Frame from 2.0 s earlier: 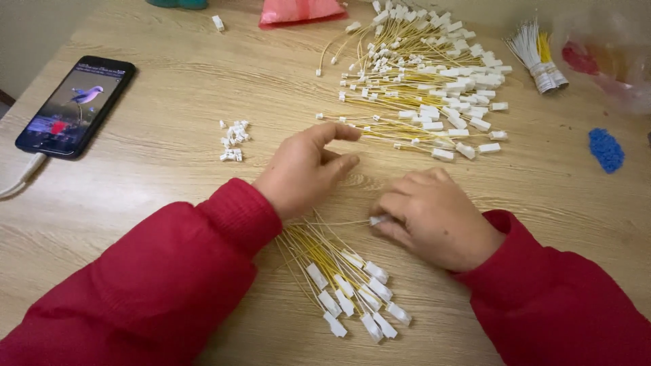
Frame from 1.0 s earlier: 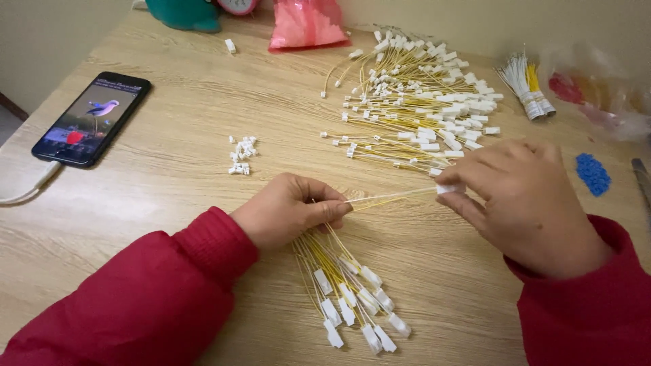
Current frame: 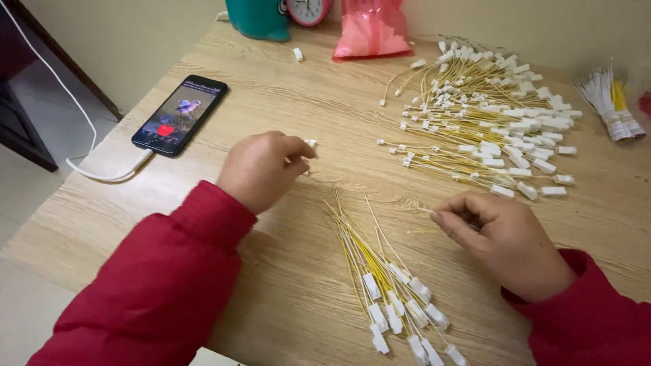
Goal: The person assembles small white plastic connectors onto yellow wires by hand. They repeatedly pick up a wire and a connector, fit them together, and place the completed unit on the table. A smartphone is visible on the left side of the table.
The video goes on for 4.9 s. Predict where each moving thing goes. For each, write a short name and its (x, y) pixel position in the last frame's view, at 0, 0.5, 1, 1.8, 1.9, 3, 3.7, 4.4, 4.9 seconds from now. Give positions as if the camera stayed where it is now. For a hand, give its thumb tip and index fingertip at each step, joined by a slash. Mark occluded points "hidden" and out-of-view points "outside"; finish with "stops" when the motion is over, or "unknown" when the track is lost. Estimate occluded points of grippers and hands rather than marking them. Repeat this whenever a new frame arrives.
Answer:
yellow and white wire pair with white plug: (433, 219) (435, 225) (458, 223) (470, 225) (470, 225) (463, 225) (460, 231) (453, 228) (448, 231)
left hand: (300, 162)/(311, 157) (308, 171)/(312, 165) (332, 164)/(331, 162) (403, 209)/(416, 200) (401, 209)/(412, 195) (405, 214)/(419, 210) (406, 218)/(422, 220) (409, 213)/(424, 210) (407, 215)/(412, 195)
right hand: (438, 219)/(434, 220) (432, 223)/(427, 218) (437, 221)/(433, 219) (444, 219)/(449, 217) (443, 218)/(450, 219) (446, 215)/(450, 217) (442, 221)/(445, 222) (434, 222)/(439, 224) (428, 223)/(429, 224)

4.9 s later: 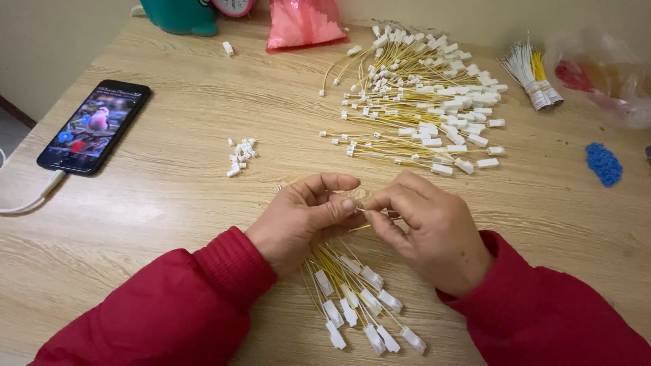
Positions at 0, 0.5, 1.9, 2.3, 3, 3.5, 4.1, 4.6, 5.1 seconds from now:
yellow and white wire pair with white plug: (390, 216) (375, 203) (394, 203) (394, 204) (384, 184) (420, 173) stops
yellow and white wire pair with white plug: (351, 255) (351, 255) (351, 255) (351, 255) (351, 255) (356, 264) (366, 225) (370, 213) (376, 201)
small white plastic connector: (357, 208) (351, 195) (353, 201) (353, 200) (360, 192) (386, 163) stops
left hand: (350, 205)/(355, 184) (344, 193)/(344, 177) (347, 199)/(348, 184) (347, 199)/(347, 183) (351, 194)/(350, 179) (359, 262)/(356, 249) (363, 219)/(361, 216) (368, 215)/(361, 221) (344, 205)/(346, 206)
right hand: (368, 210)/(368, 212) (367, 213)/(353, 203) (371, 195)/(377, 204) (371, 194)/(376, 204) (368, 193)/(377, 196) (406, 171)/(412, 167) (379, 240)/(365, 219) (385, 228)/(386, 204) (396, 220)/(393, 176)

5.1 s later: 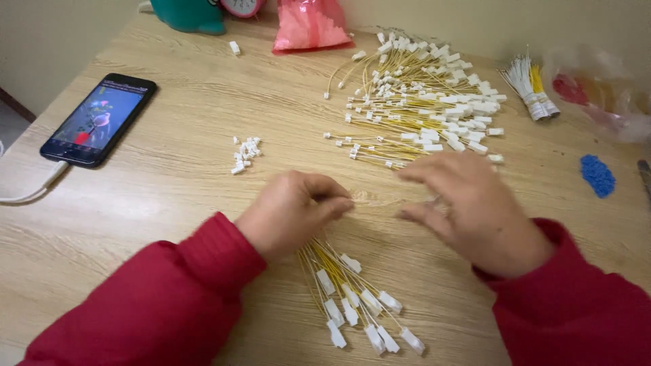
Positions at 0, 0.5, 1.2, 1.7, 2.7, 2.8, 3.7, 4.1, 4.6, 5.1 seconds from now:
yellow and white wire pair with white plug: (381, 202) (369, 210) (376, 212) (389, 209) (407, 209) (409, 209) (403, 214) (390, 206) (394, 205) (398, 206)
left hand: (348, 205)/(350, 207) (367, 217)/(364, 213) (286, 146)/(285, 135) (261, 147)/(262, 154) (354, 193)/(361, 195) (355, 194)/(364, 196) (361, 201)/(364, 206) (354, 193)/(357, 197) (352, 195)/(356, 187) (352, 195)/(357, 190)
right hand: (400, 222)/(398, 179) (375, 210)/(367, 212) (375, 214)/(371, 215) (376, 209)/(374, 212) (382, 205)/(385, 210) (382, 205)/(383, 210) (380, 206)/(379, 214) (377, 213)/(377, 209) (377, 208)/(382, 211) (382, 197)/(386, 207)

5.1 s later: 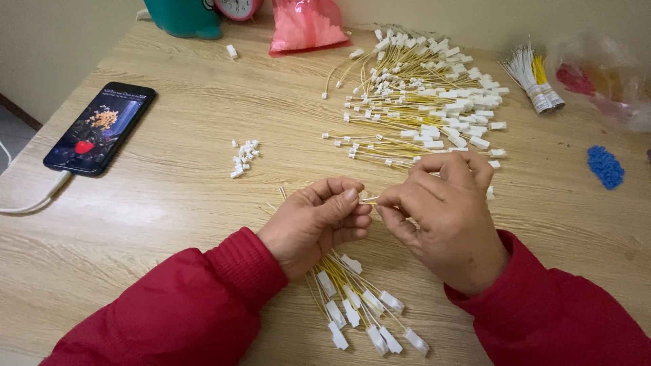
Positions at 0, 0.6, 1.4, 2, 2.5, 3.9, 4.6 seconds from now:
yellow and white wire pair with white plug: (399, 206) (402, 210) (413, 170) (413, 174) (413, 174) (413, 174) hidden
yellow and white wire pair with white plug: (358, 278) (358, 278) (358, 278) (379, 297) (371, 204) (379, 204) (400, 192)
small white plastic connector: (360, 199) (365, 205) (361, 166) stops
left hand: (353, 196)/(358, 191) (357, 200)/(359, 200) (360, 218)/(366, 209) (381, 305)/(376, 294) (363, 206)/(362, 199) (357, 198)/(359, 179) (231, 140)/(234, 138)
right hand: (383, 198)/(386, 208) (383, 198)/(385, 211) (409, 176)/(406, 167) (397, 189)/(396, 180) (390, 213)/(380, 194) (382, 212)/(378, 212) (390, 194)/(387, 199)

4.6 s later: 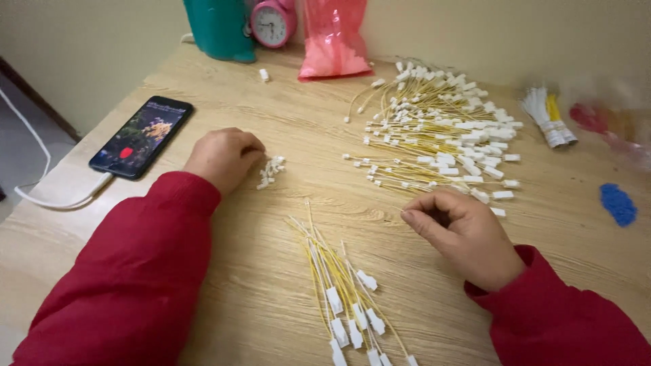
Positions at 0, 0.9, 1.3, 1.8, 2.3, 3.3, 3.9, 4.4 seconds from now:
yellow and white wire pair with white plug: (417, 213) (434, 204) (434, 204) (435, 206) (430, 211) (420, 203) (425, 203) (425, 204)
left hand: (259, 154)/(261, 153) (389, 196)/(394, 187) (389, 197)/(394, 190) (392, 199)/(396, 192) (393, 203)/(398, 198) (385, 195)/(381, 183) (388, 198)/(387, 184) (388, 200)/(388, 184)
right hand: (408, 215)/(405, 219) (418, 200)/(421, 202) (418, 199)/(420, 203) (417, 199)/(420, 201) (414, 201)/(415, 206) (413, 208)/(424, 215) (413, 200)/(420, 206) (415, 198)/(420, 206)

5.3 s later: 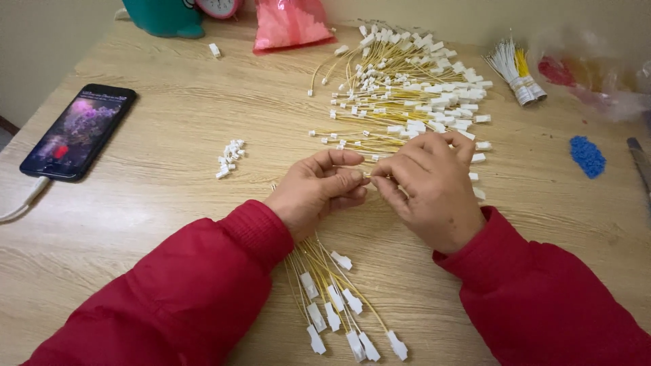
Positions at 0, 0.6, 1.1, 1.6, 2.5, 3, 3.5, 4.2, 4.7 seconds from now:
yellow and white wire pair with white plug: (390, 179) (367, 163) (379, 158) stops
yellow and white wire pair with white plug: (320, 244) (320, 244) (328, 235) (360, 178) (377, 144) (373, 172) (374, 170) (366, 178) (368, 178)
small white plastic connector: (365, 176) (342, 158) (337, 150) stops
left hand: (357, 177)/(357, 160) (347, 150)/(342, 140) (353, 182)/(362, 170) (347, 162)/(361, 162) (328, 147)/(325, 157) (363, 180)/(366, 182) (364, 178)/(364, 178) (227, 172)/(221, 161) (224, 172)/(214, 176)
right hand: (376, 174)/(380, 179) (363, 185)/(369, 175) (346, 250)/(349, 238) (397, 185)/(400, 178) (438, 156)/(437, 152) (377, 172)/(372, 181) (381, 170)/(376, 177) (378, 181)/(377, 185) (375, 183)/(373, 185)

